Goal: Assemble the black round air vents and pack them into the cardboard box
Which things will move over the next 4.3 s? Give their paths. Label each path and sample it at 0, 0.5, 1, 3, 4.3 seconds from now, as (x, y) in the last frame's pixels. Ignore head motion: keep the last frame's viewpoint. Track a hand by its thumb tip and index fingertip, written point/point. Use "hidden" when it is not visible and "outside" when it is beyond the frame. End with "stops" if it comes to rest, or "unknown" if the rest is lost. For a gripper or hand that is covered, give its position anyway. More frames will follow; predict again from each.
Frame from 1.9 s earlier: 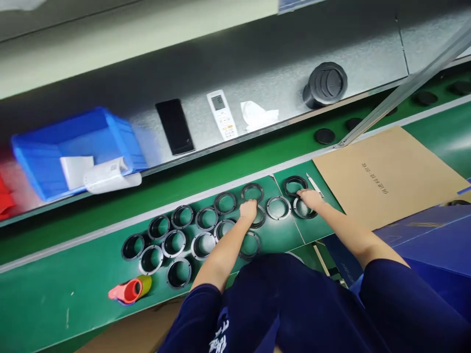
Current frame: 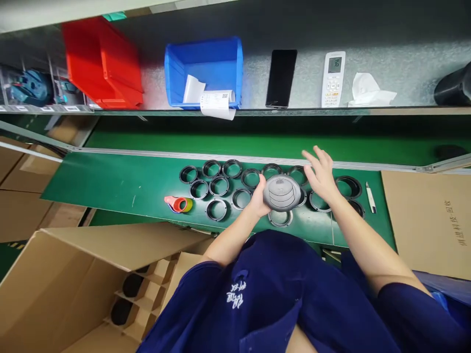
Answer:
black round louvered air vent: (282, 193) (285, 198) (277, 202) (299, 168) (299, 168)
black round louvered air vent: (449, 154) (449, 154) (449, 154) hidden (316, 199)
left hand: (261, 174)/(285, 176) (267, 174)/(292, 183) (268, 181)/(285, 189) (305, 176)/(299, 174) (287, 178)/(309, 189)
right hand: (300, 170)/(295, 157) (303, 188)/(286, 188) (273, 221)/(273, 191) (382, 126)/(376, 132) (320, 180)/(302, 186)

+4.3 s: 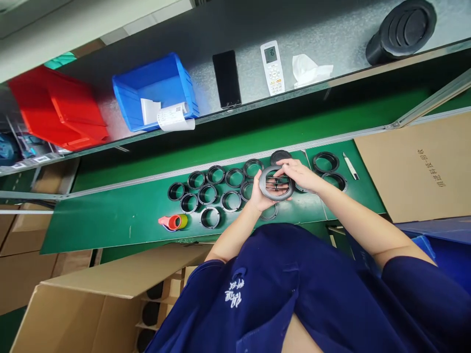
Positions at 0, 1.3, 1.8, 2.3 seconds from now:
black round louvered air vent: (280, 159) (281, 158) (225, 242) (153, 350)
black round louvered air vent: (276, 183) hidden hidden (198, 287)
left hand: (261, 170)/(284, 175) (291, 169)/(290, 153) unknown
right hand: (285, 164)/(276, 174) (319, 151)/(325, 142) unknown

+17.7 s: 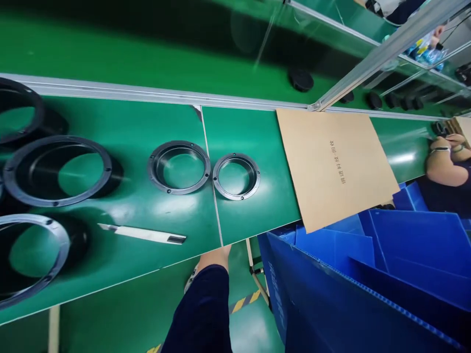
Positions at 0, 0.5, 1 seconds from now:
blue corrugated plastic box: (368, 284) (368, 284) (434, 328)

